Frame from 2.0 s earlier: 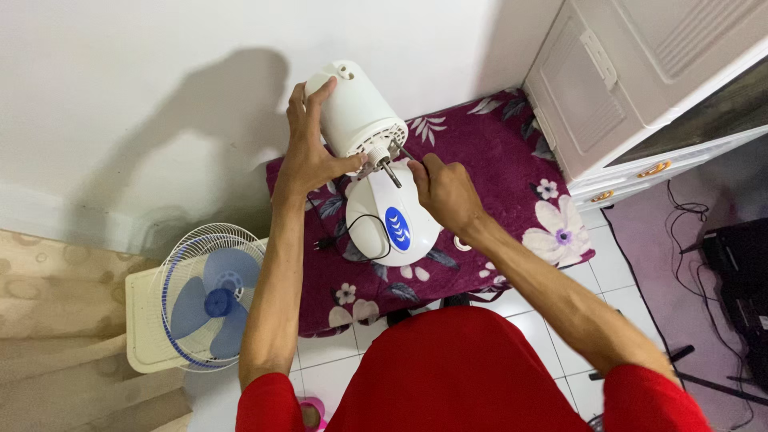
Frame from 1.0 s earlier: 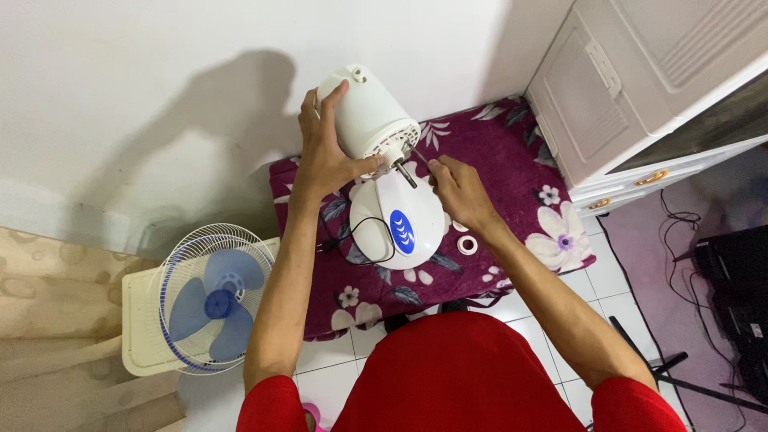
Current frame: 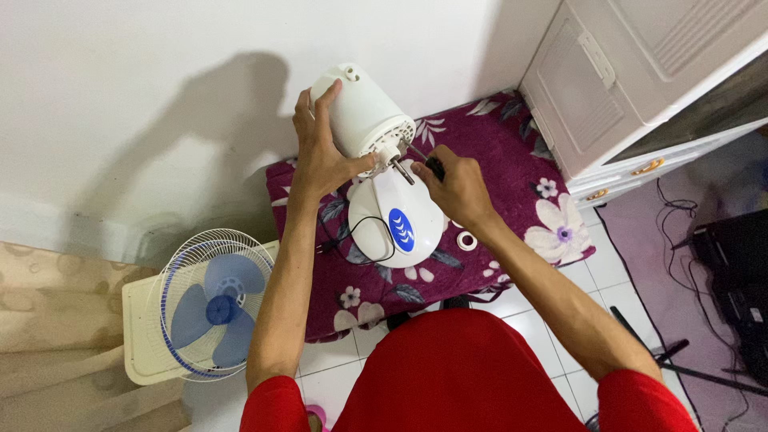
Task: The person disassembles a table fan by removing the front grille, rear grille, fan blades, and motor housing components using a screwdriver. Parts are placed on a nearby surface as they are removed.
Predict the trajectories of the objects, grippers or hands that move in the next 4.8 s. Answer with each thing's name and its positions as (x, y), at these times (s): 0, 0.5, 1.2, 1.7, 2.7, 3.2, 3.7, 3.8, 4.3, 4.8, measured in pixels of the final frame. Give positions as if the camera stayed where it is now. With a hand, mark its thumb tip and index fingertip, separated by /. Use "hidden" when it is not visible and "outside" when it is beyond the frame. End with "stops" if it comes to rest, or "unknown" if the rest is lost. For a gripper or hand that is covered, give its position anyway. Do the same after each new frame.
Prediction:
right hand: (415, 167)/(434, 178) (421, 173)/(436, 177) (419, 168)/(434, 176) (424, 162)/(431, 178) (420, 172)/(435, 184) (423, 171)/(439, 180) (435, 158)/(433, 186) stops

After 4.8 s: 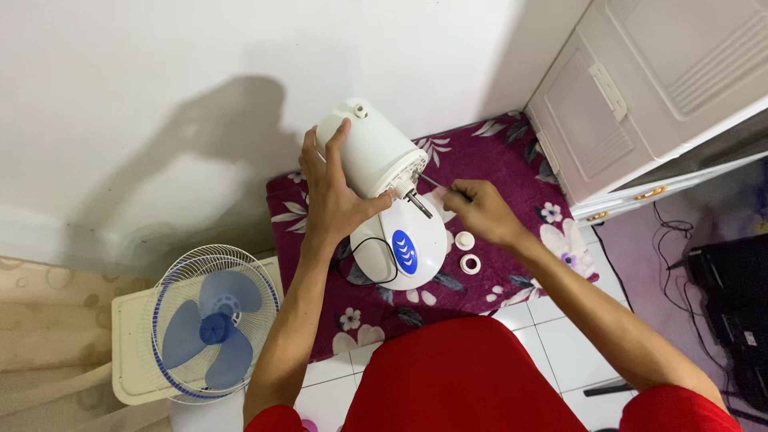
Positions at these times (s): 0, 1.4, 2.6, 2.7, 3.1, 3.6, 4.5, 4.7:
black-handled screwdriver: (446, 191) (429, 202) (425, 190) (424, 197) (421, 201) (425, 210) (423, 204) (422, 203)
right hand: (442, 188)/(453, 210) (432, 197)/(429, 226) (414, 197)/(437, 205) (428, 184)/(435, 210) (418, 197)/(433, 220) (429, 194)/(424, 220) (428, 195)/(416, 218) (417, 206)/(428, 216)

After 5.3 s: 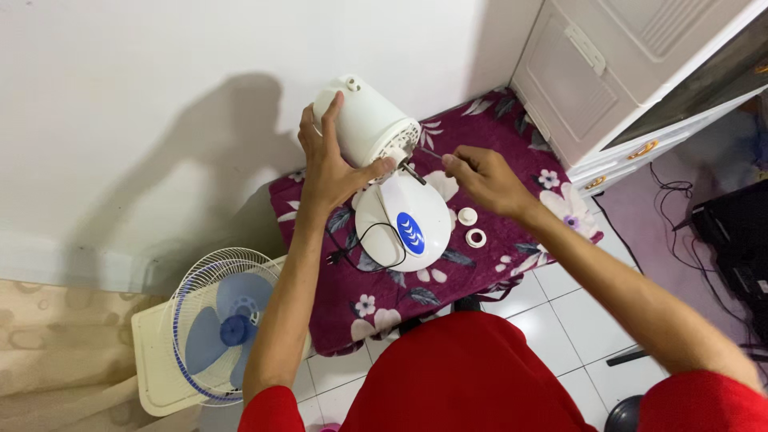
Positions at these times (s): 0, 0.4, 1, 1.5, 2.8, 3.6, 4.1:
right hand: (443, 160)/(450, 176) (432, 166)/(440, 169) (433, 167)/(441, 167) (430, 171)/(443, 166) (425, 168)/(433, 177) (431, 171)/(443, 173) (441, 158)/(434, 178)

